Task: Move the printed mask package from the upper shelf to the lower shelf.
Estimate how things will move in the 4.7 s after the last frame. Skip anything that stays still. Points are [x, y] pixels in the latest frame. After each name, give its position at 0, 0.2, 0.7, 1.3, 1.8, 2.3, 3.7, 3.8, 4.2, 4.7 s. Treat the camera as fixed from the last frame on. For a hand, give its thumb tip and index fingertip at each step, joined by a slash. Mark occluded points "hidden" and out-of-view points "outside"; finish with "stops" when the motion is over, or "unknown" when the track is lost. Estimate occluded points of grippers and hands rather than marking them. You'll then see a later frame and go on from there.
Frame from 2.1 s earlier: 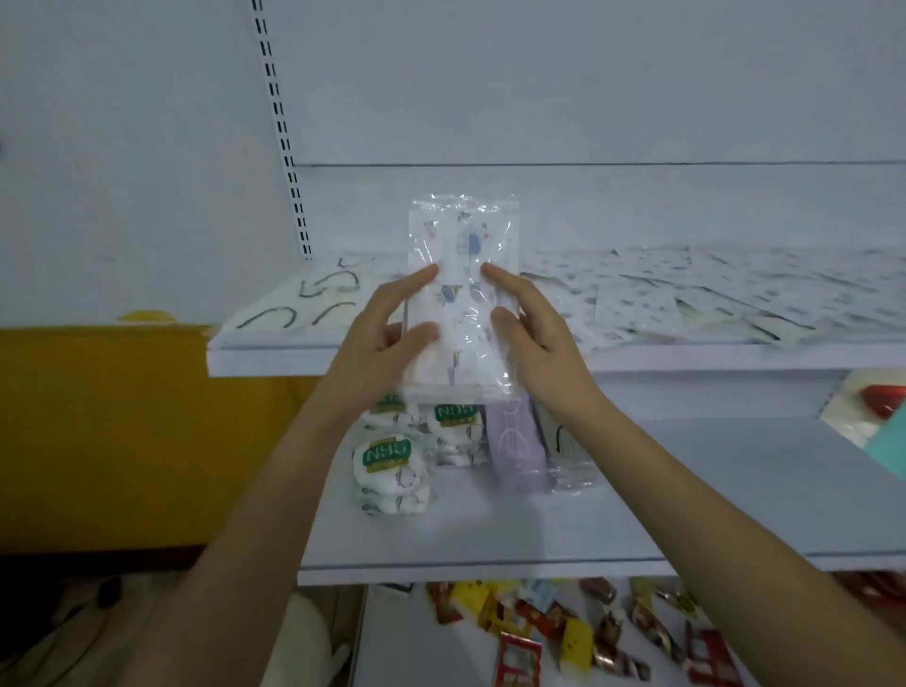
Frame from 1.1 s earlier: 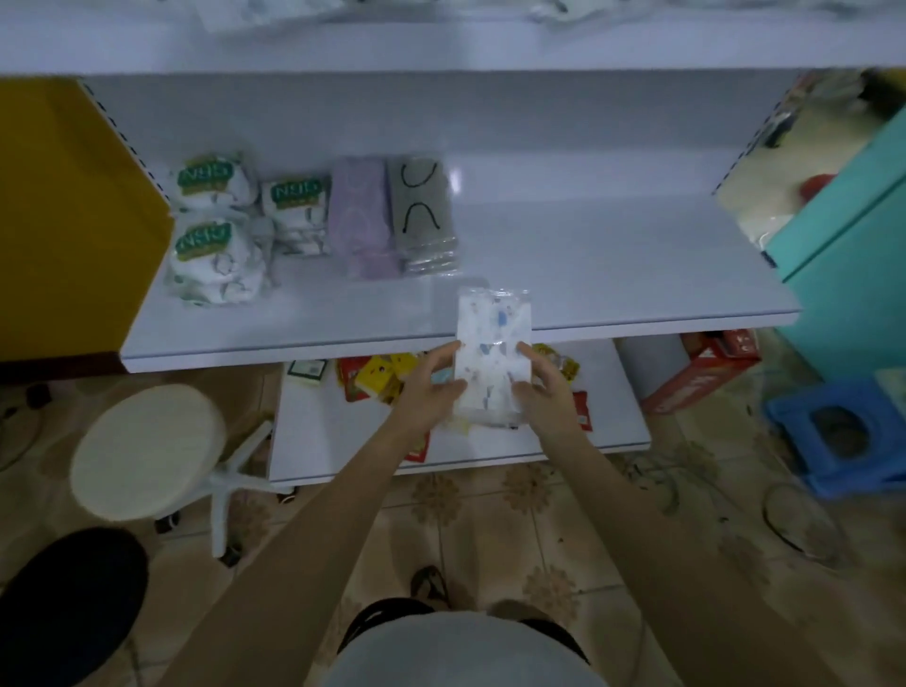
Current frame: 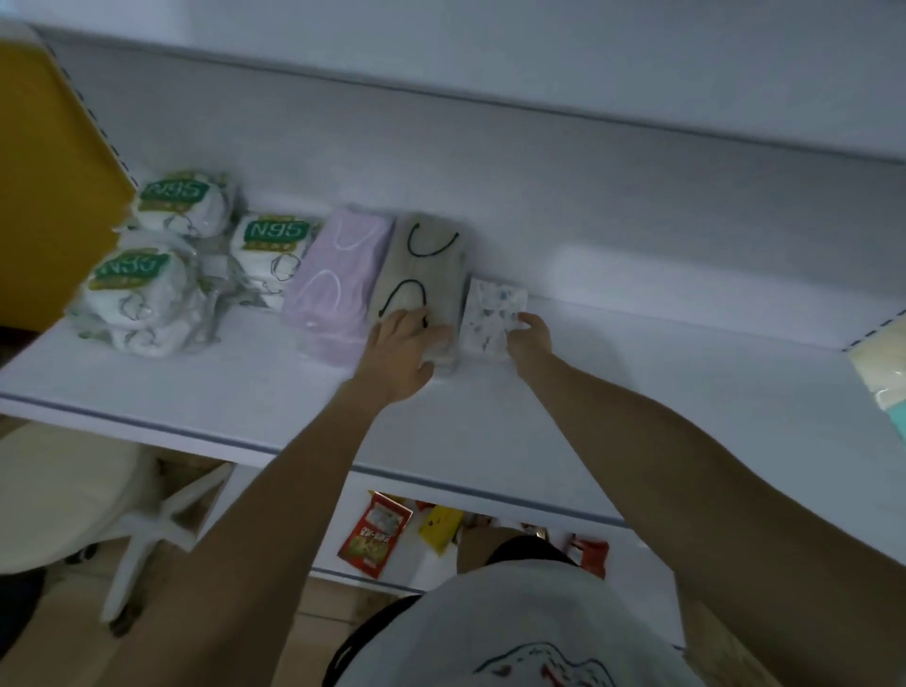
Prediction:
left hand: [429, 362]/[441, 327] [427, 364]/[432, 335] [289, 454]/[316, 400] unknown
right hand: [513, 332]/[516, 317] [517, 328]/[525, 313] [354, 459]/[373, 404] unknown

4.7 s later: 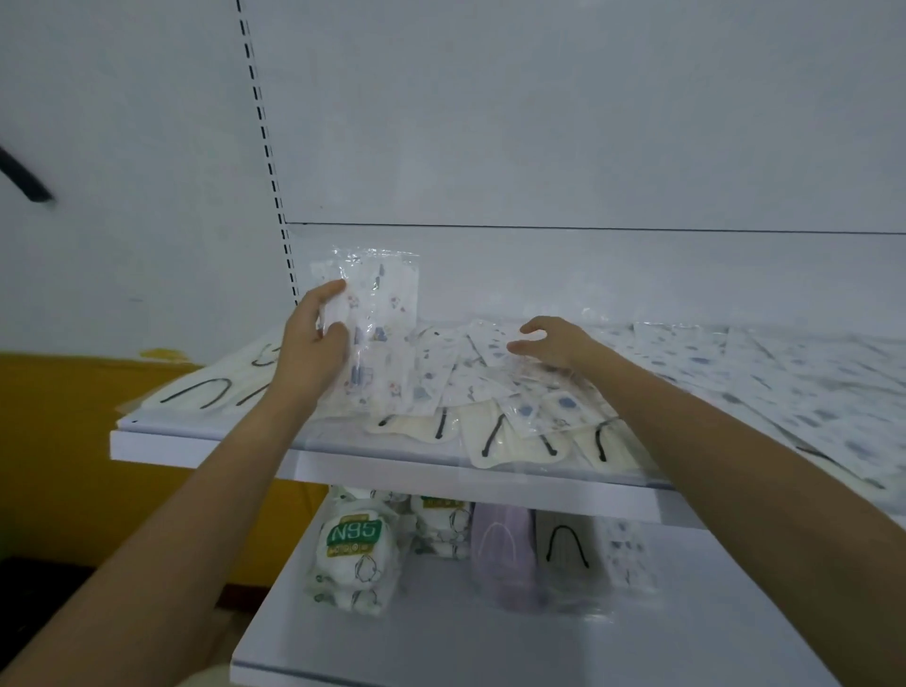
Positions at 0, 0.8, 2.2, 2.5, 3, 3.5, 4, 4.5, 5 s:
printed mask packages: [371, 329] [443, 308] [309, 327] [358, 311] [255, 298] [275, 298] [326, 276] [435, 287] [478, 319]
left hand: [334, 326]/[342, 281] [417, 288]/[400, 256] [276, 311]/[279, 276] [345, 296]/[325, 261] [234, 297]/[221, 256] [253, 291]/[244, 255] [297, 252]/[287, 229] [404, 296]/[372, 216] [445, 332]/[442, 279]
right hand: [507, 344]/[521, 335] [483, 308]/[479, 273] [482, 310]/[476, 266] [392, 309]/[389, 269] [398, 306]/[422, 294] [417, 314]/[417, 295] [367, 274]/[386, 217] [455, 293]/[483, 258] [510, 330]/[521, 277]

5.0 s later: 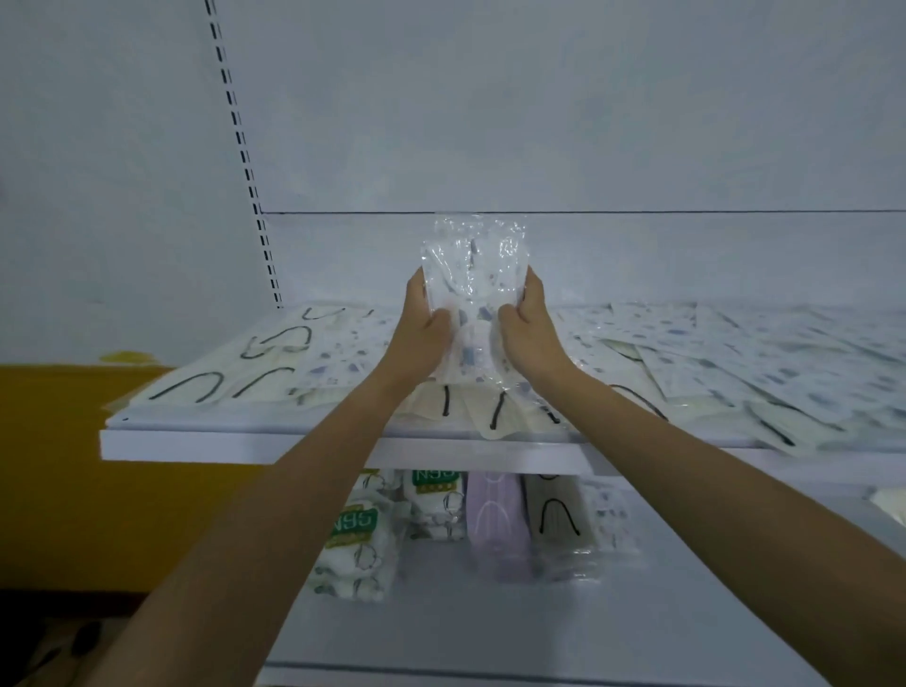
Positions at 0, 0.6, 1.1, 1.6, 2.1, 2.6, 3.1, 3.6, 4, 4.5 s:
printed mask packages: [476, 299] [492, 304] [485, 309] [533, 374] outside [678, 666] [614, 512] [610, 515] [617, 527] [617, 527]
left hand: [444, 313]/[437, 262] [452, 323]/[446, 282] [452, 343]/[452, 327] [493, 418]/[505, 345] outside outside/[643, 656] [587, 559]/[572, 528] [576, 561]/[570, 533] [601, 607]/[586, 569] [549, 430]/[535, 389]
right hand: [507, 308]/[513, 258] [523, 326]/[530, 279] [519, 338]/[516, 314] [581, 411]/[577, 338] outside outside/[707, 670] [647, 531]/[632, 506] [631, 523]/[624, 502] [628, 593]/[611, 550] [641, 419]/[617, 362]

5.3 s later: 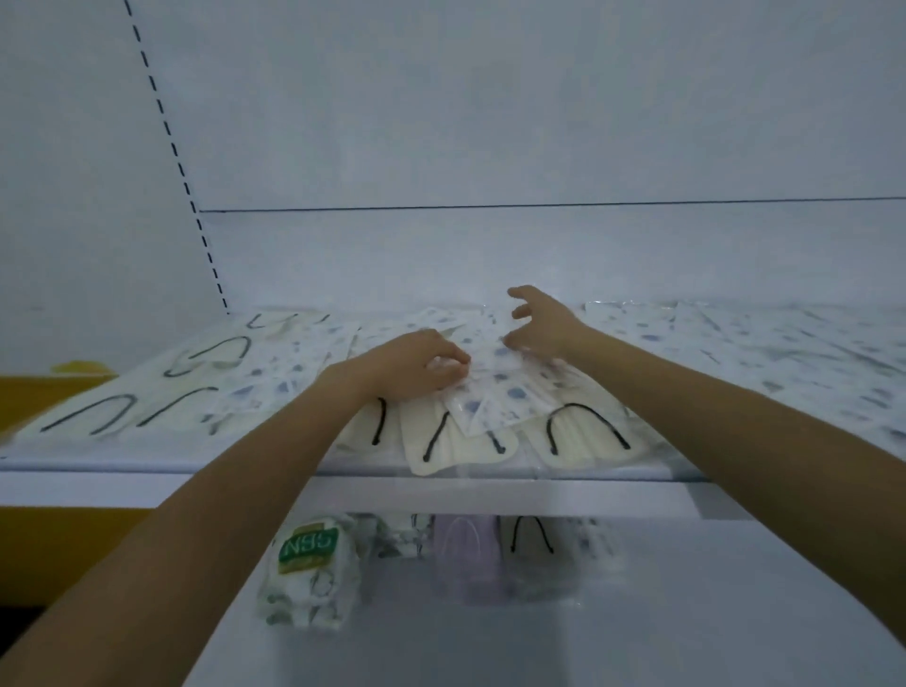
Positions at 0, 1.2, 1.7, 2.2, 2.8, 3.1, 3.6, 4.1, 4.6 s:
printed mask packages: [478, 357] [345, 276] [421, 253] [302, 271] [268, 291] [327, 277] [70, 306] [156, 300] [311, 301]
left hand: [465, 365]/[471, 360] [323, 278]/[328, 245] [370, 205]/[391, 210] [288, 269]/[247, 205] [252, 275]/[243, 236] [293, 254]/[277, 218] [15, 306]/[20, 258] [102, 303]/[121, 264] [257, 277]/[264, 255]
right hand: [502, 340]/[506, 293] [446, 331]/[455, 287] [475, 212]/[475, 154] [426, 343]/[436, 302] [451, 290]/[436, 249] [369, 252]/[381, 188] [295, 347]/[349, 312] [359, 299]/[363, 267] [354, 287]/[374, 251]

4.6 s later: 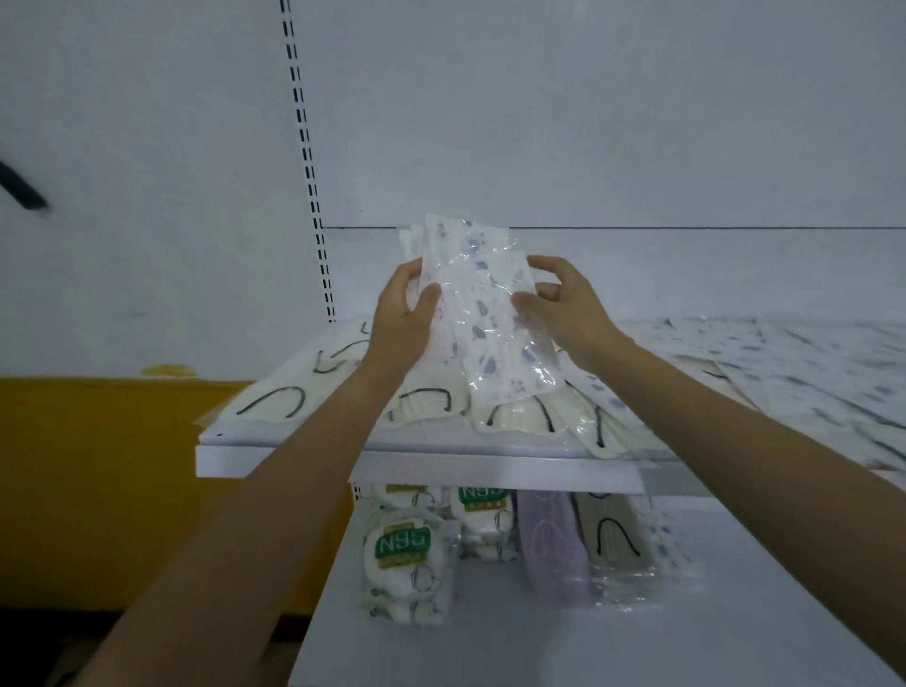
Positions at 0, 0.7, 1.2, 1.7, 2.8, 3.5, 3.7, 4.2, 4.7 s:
printed mask packages: [473, 306] [510, 307] [568, 282] [570, 300] [637, 640] [726, 638] [720, 532] [662, 531] [700, 547]
left hand: [433, 284]/[433, 265] [456, 288]/[444, 252] [550, 282]/[516, 212] [540, 310]/[506, 246] [589, 678]/[575, 585] [685, 652]/[666, 607] [650, 570]/[633, 546] [631, 551]/[621, 555] [680, 609]/[657, 582]
right hand: [516, 294]/[526, 264] [568, 288]/[589, 263] [602, 261]/[635, 231] [607, 290]/[642, 222] [681, 648]/[651, 594] [765, 679]/[747, 634] [749, 558]/[740, 532] [674, 534]/[673, 518] [725, 612]/[708, 570]

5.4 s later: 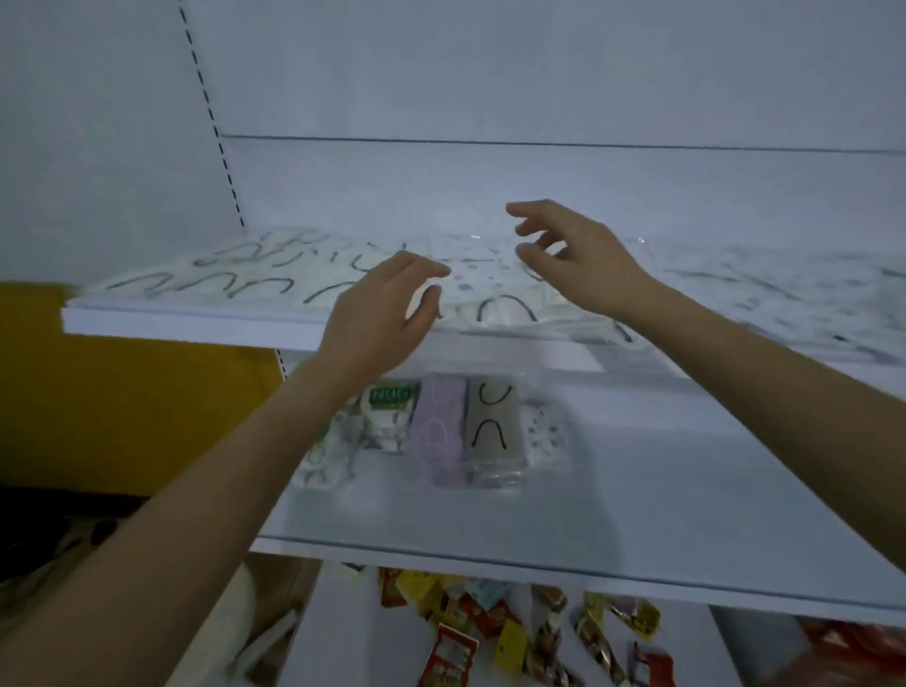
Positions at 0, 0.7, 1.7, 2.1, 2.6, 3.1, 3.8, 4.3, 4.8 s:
printed mask packages: hidden [448, 250] [447, 200] [376, 213] [413, 188] [376, 203] [362, 199] [454, 194] [481, 203]
left hand: [436, 282]/[443, 267] [421, 256]/[420, 248] [430, 209]/[423, 172] [349, 202]/[351, 170] [391, 168]/[382, 147] [358, 195]/[341, 157] [341, 178]/[336, 155] [430, 188]/[429, 151] [460, 195]/[458, 161]
right hand: [519, 244]/[505, 208] [461, 242]/[472, 220] [476, 195]/[473, 159] [442, 281]/[451, 238] [436, 179]/[434, 154] [446, 270]/[465, 237] [453, 174]/[448, 151] [562, 212]/[566, 207] [549, 256]/[558, 240]

